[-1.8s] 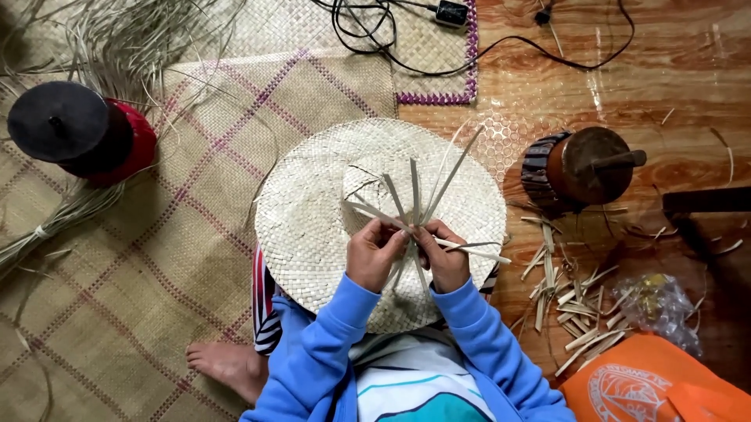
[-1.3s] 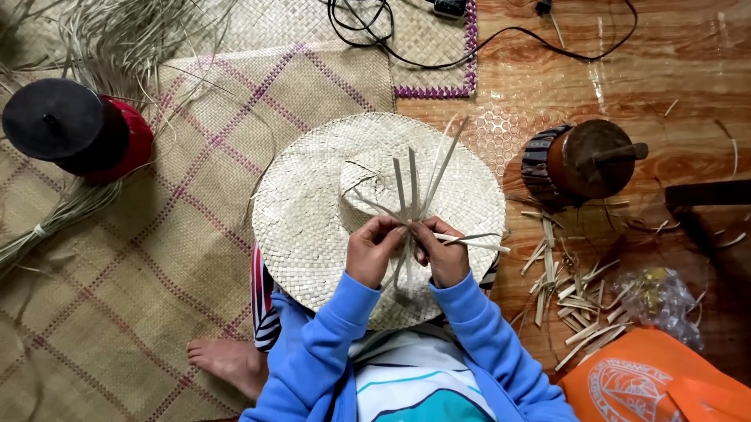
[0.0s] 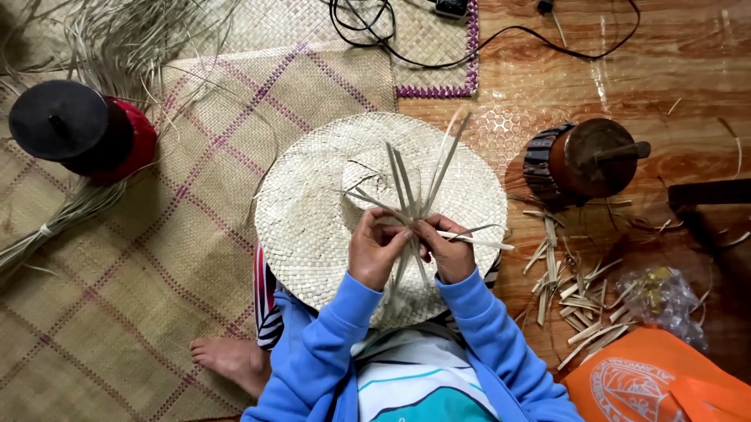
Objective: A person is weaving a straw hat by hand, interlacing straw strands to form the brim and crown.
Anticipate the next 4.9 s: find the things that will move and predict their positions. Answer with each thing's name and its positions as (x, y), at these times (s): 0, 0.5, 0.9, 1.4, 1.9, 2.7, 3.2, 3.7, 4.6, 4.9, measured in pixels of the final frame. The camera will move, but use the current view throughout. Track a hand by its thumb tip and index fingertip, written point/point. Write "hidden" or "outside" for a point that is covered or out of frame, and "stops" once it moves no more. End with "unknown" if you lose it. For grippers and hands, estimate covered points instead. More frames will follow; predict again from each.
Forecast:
bunch of interlaced straw strands: (413, 223) (414, 223) (417, 227) (417, 226) (410, 225) (404, 226) (402, 230) stops
left hand: (412, 234)/(395, 210) (411, 235)/(392, 206) (402, 243)/(392, 221) (418, 274)/(416, 272) (394, 226)/(396, 224) (395, 220)/(394, 217) (374, 208)/(389, 213) (407, 218)/(403, 212) (421, 223)/(420, 208) (386, 198)/(406, 218)
right hand: (415, 223)/(417, 232) (415, 224)/(418, 231) (418, 221)/(423, 229) (419, 224)/(423, 230) (412, 227)/(415, 233) (406, 231)/(408, 236) (401, 238)/(407, 245) (398, 244)/(403, 249) (395, 252)/(402, 253) (397, 245)/(399, 228)

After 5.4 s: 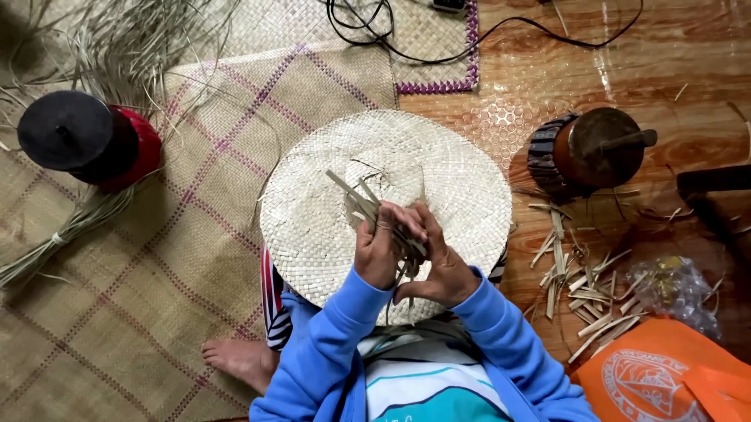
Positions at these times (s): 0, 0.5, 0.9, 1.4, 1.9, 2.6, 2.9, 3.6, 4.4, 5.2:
bunch of interlaced straw strands: (398, 234) (395, 236) (402, 240) (404, 244) (419, 256) (406, 254) (407, 263) (428, 266) (438, 268) (461, 294)
left hand: (381, 204)/(403, 220) (356, 200)/(380, 211) (363, 209)/(388, 219) (373, 210)/(395, 220) (440, 307)/(430, 203) (365, 222)/(403, 240) (359, 215)/(382, 228) (379, 224)/(400, 235) (420, 227)/(427, 235) (454, 297)/(449, 281)
right hand: (390, 296)/(421, 201) (470, 314)/(409, 214) (411, 303)/(415, 199) (413, 272)/(409, 223) (428, 264)/(409, 262) (404, 271)/(402, 270) (415, 275)/(422, 288) (431, 290)/(431, 244) (449, 282)/(442, 290) (469, 310)/(478, 287)

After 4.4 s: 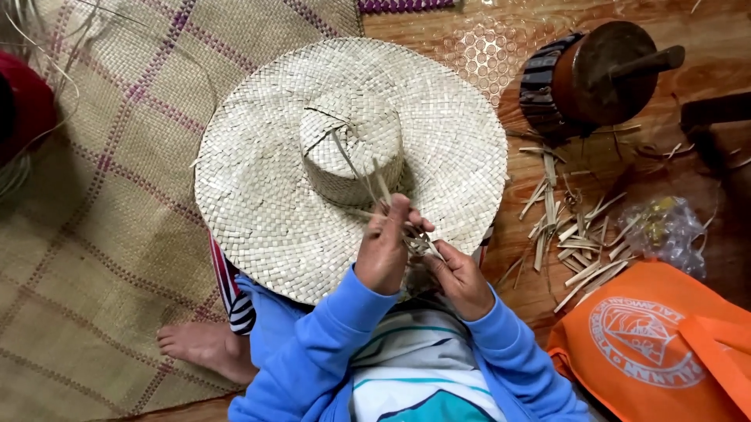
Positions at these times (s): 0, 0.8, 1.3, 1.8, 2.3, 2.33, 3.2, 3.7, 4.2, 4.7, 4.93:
bunch of interlaced straw strands: (417, 240) (441, 265) (445, 264) (450, 261) (450, 261) (449, 260) (452, 260) (451, 267) (452, 269) (446, 261) (442, 262)
left hand: (395, 197)/(404, 204) (434, 275)/(429, 259) (426, 269)/(431, 261) (439, 277)/(437, 252) (429, 276)/(418, 240) (429, 274)/(418, 239) (432, 265)/(428, 251) (431, 275)/(435, 270) (437, 280)/(446, 271) (440, 288)/(437, 265) (435, 278)/(434, 262)
right hand: (428, 254)/(421, 263) (448, 275)/(457, 252) (448, 277)/(441, 259) (446, 270)/(447, 247) (446, 264)/(437, 249) (448, 264)/(440, 251) (447, 267)/(446, 276) (449, 267)/(445, 281) (452, 269)/(436, 273) (445, 262)/(433, 275) (445, 267)/(429, 275)

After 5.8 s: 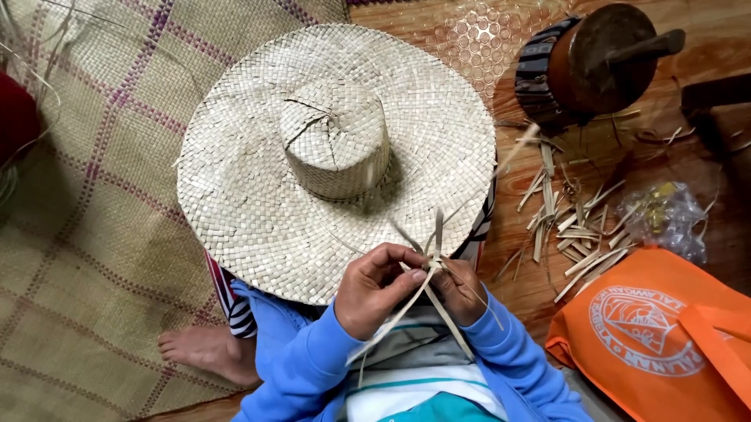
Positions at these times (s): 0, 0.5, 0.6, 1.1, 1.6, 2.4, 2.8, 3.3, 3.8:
bunch of interlaced straw strands: (433, 265) (428, 265) (427, 264) (431, 271) (429, 271) (434, 262) (425, 253) (426, 259) (468, 249)
left hand: (425, 280)/(422, 262) (425, 271)/(417, 259) (422, 269)/(416, 260) (418, 276)/(409, 256) (419, 276)/(409, 245) (424, 278)/(416, 262) (443, 286)/(435, 269) (413, 260)/(409, 253) (416, 266)/(428, 241)
right hand: (433, 265)/(427, 288) (435, 264)/(442, 298) (433, 264)/(443, 297) (438, 280)/(459, 303) (437, 284)/(441, 300) (440, 275)/(426, 284) (429, 272)/(416, 272) (430, 268)/(434, 289) (458, 261)/(448, 256)

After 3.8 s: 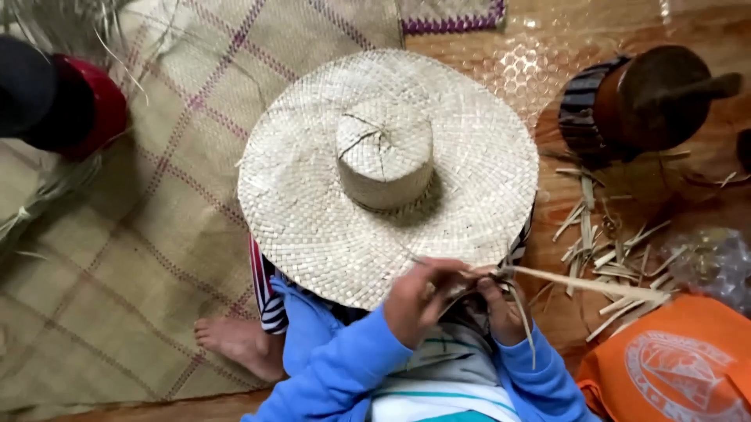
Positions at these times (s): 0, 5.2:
bunch of interlaced straw strands: (499, 274) (475, 272)
right hand: (488, 286)/(478, 280) (383, 205)/(359, 211)

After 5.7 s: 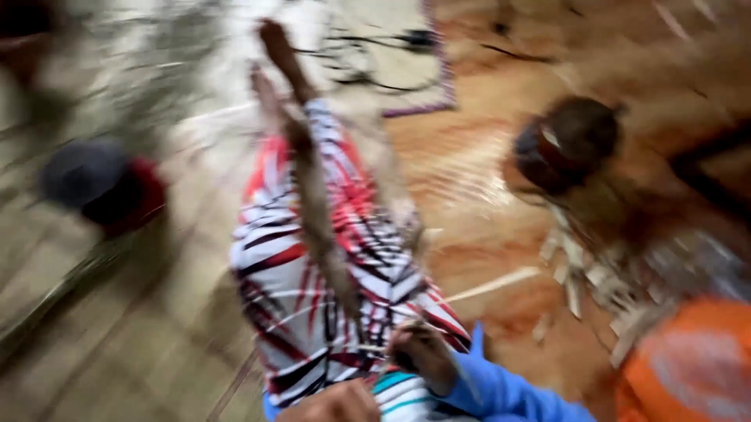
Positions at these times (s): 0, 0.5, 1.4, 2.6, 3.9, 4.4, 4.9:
bunch of interlaced straw strands: (373, 348) (399, 311) (438, 263) (401, 247) (397, 255) (398, 259) (400, 264)
single flat straw strip: hidden hidden (619, 243) (575, 198) (674, 197) (612, 211) (559, 198)
right hand: (404, 345)/(391, 349) (417, 341)/(413, 349) (484, 305)/(498, 284) (565, 225)/(571, 221) (699, 217)/(702, 209) (609, 245)/(610, 246) (564, 246)/(575, 244)

